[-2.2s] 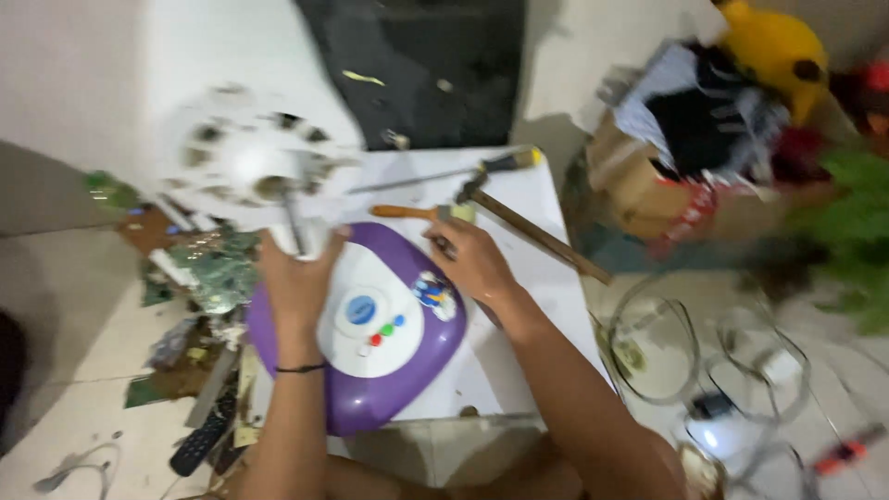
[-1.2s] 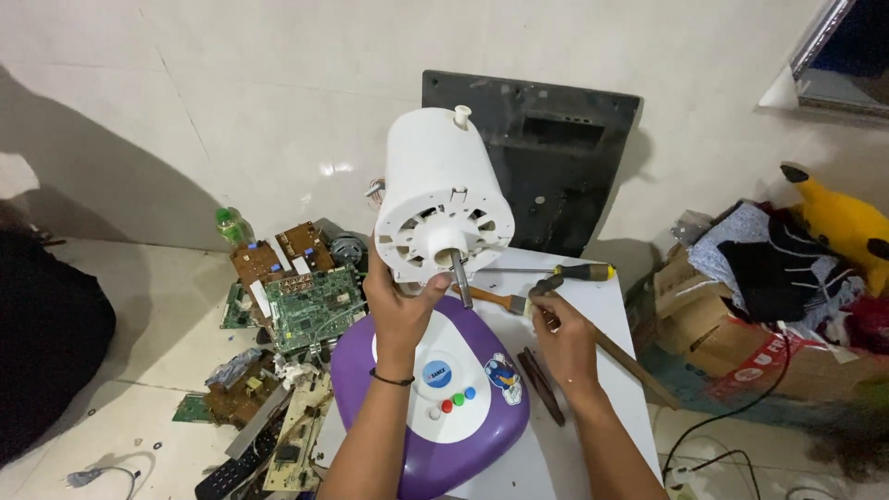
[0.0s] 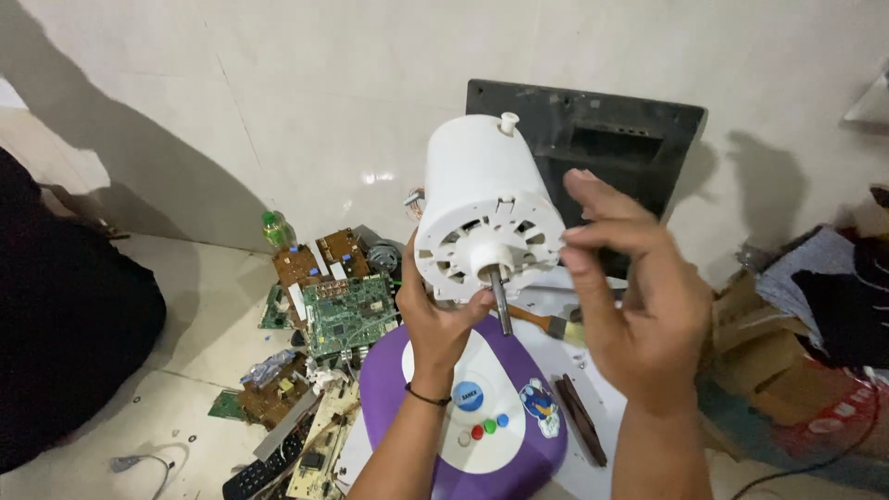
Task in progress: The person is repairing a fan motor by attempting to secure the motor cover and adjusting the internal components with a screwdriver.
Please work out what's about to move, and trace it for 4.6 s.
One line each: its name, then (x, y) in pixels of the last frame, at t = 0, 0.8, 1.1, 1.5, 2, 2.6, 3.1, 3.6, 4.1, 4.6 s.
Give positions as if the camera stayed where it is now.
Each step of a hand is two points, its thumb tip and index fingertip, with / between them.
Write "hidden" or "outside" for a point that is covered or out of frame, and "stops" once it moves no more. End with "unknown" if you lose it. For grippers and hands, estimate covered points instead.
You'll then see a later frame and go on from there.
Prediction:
left hand: (498, 292)/(436, 226) (490, 289)/(454, 248) (488, 289)/(451, 244) (489, 286)/(453, 245) (497, 290)/(426, 221) (499, 294)/(422, 218) (498, 292)/(423, 221) (498, 293)/(421, 223) (497, 295)/(426, 230) (495, 286)/(451, 251)
right hand: (559, 253)/(576, 238) (533, 258)/(550, 247) (530, 256)/(542, 243) (508, 258)/(516, 249) (503, 247)/(504, 228) (510, 236)/(500, 228) (513, 236)/(509, 234) (547, 293)/(528, 257) (630, 406)/(632, 391) (624, 489)/(620, 458)

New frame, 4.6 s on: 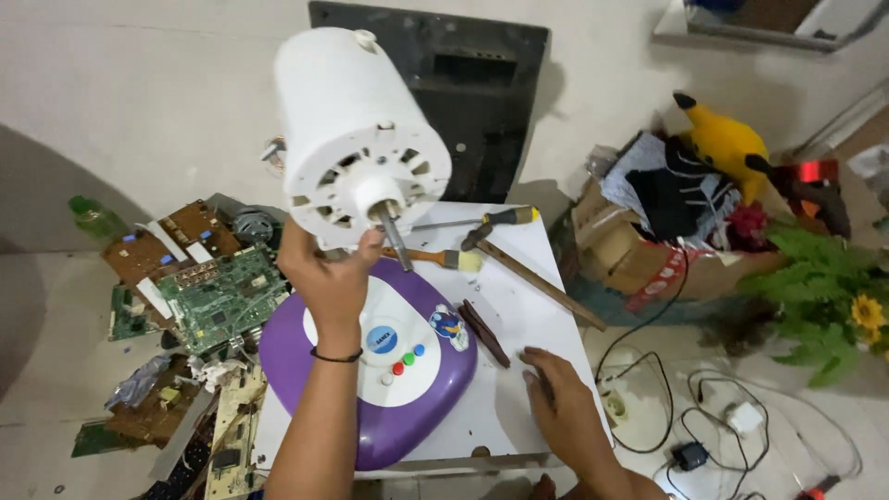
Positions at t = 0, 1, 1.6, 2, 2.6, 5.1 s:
long screwdriver with black and yellow handle: (472, 221) (465, 217) (501, 266) (520, 291) (512, 284) (576, 326)
left hand: (386, 225)/(332, 195) (368, 224)/(281, 162) (381, 221)/(281, 159) (385, 229)/(276, 167) (382, 226)/(267, 163) (394, 228)/(286, 174)
right hand: (529, 384)/(523, 360) (509, 220)/(499, 207) unknown

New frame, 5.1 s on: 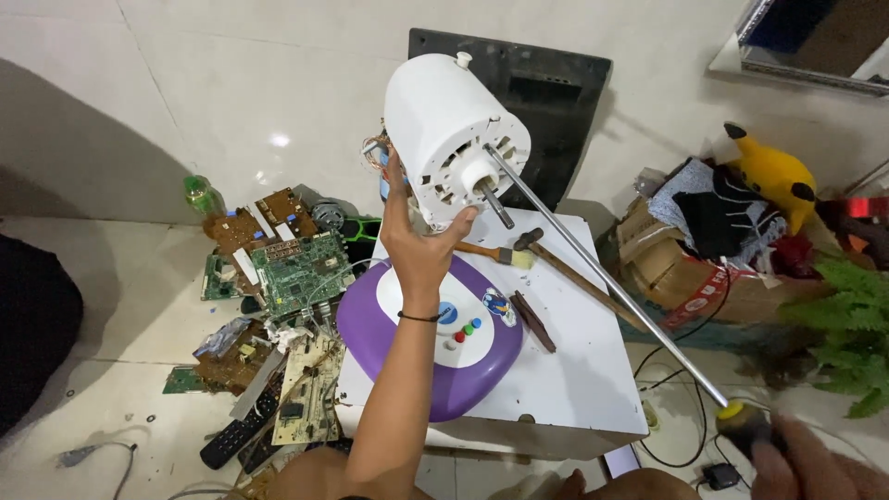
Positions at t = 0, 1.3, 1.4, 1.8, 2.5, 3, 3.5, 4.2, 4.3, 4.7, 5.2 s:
long screwdriver with black and yellow handle: (632, 306) (643, 291) (637, 293) (639, 291) (639, 293) (647, 287) (644, 287) (652, 287) (649, 286) (646, 287) (642, 283)
right hand: (773, 441)/(784, 423) (766, 438)/(801, 408) (741, 447)/(790, 399) (761, 453)/(793, 413) (762, 462)/(780, 406) (763, 438)/(803, 395) (768, 444)/(813, 395) (777, 438)/(812, 379) (774, 455)/(785, 396) (762, 448)/(800, 407) (769, 422)/(793, 393)

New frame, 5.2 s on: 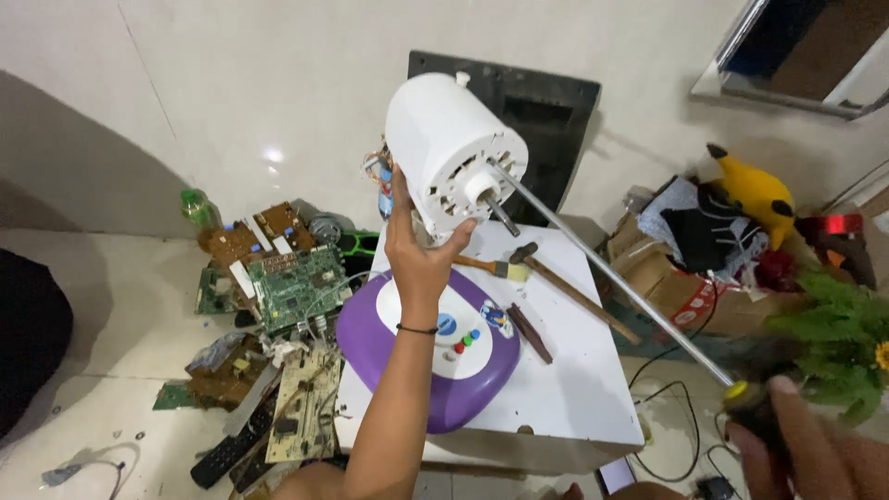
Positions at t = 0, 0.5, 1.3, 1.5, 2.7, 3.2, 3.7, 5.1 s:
white and purple table fan: (446, 197) (445, 196) (443, 190) (443, 191) (443, 190) (444, 192) (445, 197) (439, 214)
long screwdriver with black and yellow handle: (635, 294) (612, 280) (612, 273) (608, 279) (609, 268) (611, 270) hidden (547, 323)
left hand: (477, 224)/(400, 172) (475, 218)/(400, 165) (473, 214)/(399, 163) (473, 215)/(398, 162) (477, 220)/(399, 168) (478, 220)/(401, 169) (479, 220)/(396, 169) (452, 241)/(420, 221)
right hand: (758, 427)/(779, 399) (712, 409)/(744, 364) (706, 398)/(729, 345) (697, 404)/(721, 353) (734, 433)/(702, 366) (740, 417)/(707, 362) unknown

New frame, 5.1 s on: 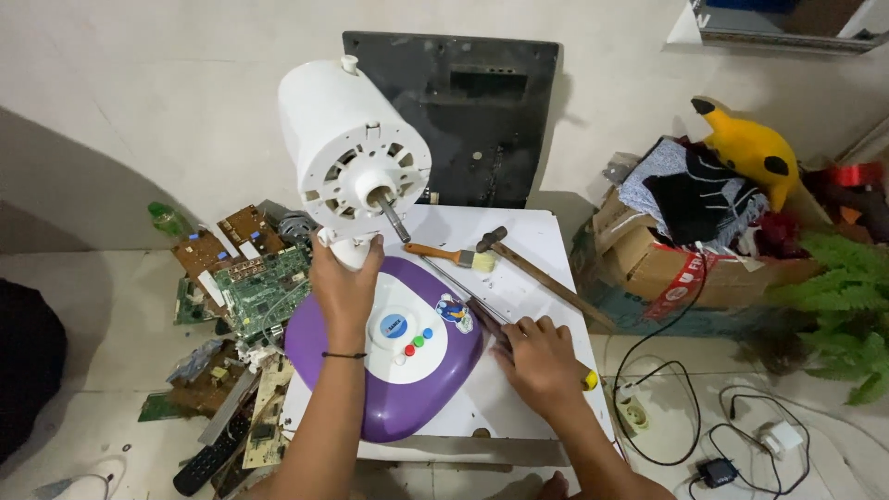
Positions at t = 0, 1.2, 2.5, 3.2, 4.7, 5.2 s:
long screwdriver with black and yellow handle: (497, 321) (481, 331) stops
folded brown sandpaper: (488, 326) (444, 281) (445, 271) (451, 261) (433, 276) (482, 254)
left hand: (379, 242)/(342, 225) (438, 280)/(437, 260) (426, 284)/(410, 241) (429, 283)/(424, 265) (431, 284)/(403, 240) (415, 269)/(418, 250)
right hand: (498, 348)/(506, 332) (442, 308)/(454, 286) (465, 280)/(462, 277) (483, 269)/(479, 268) (441, 295)/(450, 284) (492, 249)/(500, 249)

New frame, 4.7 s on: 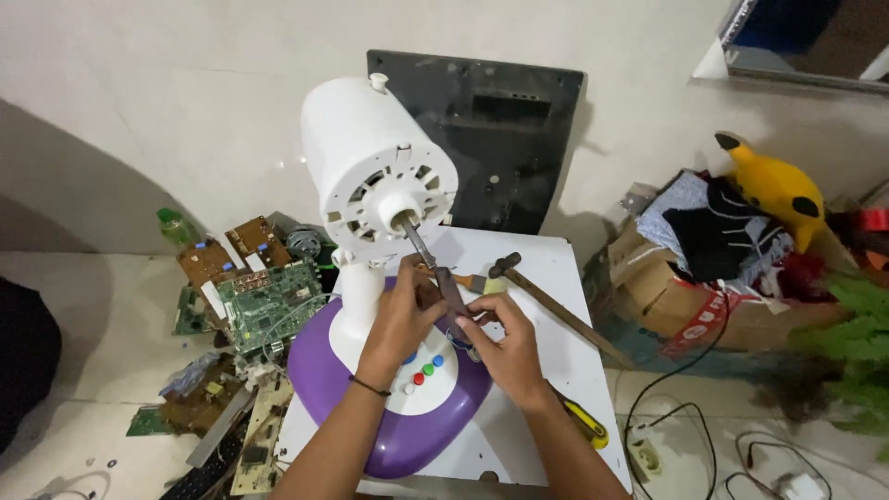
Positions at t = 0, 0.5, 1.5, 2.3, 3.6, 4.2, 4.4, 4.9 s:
long screwdriver with black and yellow handle: (567, 406) (567, 406) (567, 406) (521, 354) hidden hidden hidden (551, 360)
folded brown sandpaper: (453, 296) (502, 272) (458, 296) (470, 306) stops
small metal screw: hidden hidden hidden hidden (443, 303) (442, 300) (443, 300) (416, 264)
left hand: (450, 303)/(423, 256) (434, 287)/(438, 268) (453, 297)/(454, 291) (447, 290)/(445, 288) (434, 291)/(443, 302) (441, 299)/(444, 308) (440, 297)/(445, 305) (414, 278)/(425, 260)
right hand: (459, 316)/(469, 304) (512, 269)/(519, 268) (468, 303)/(468, 294) (541, 386)/(548, 371) unknown

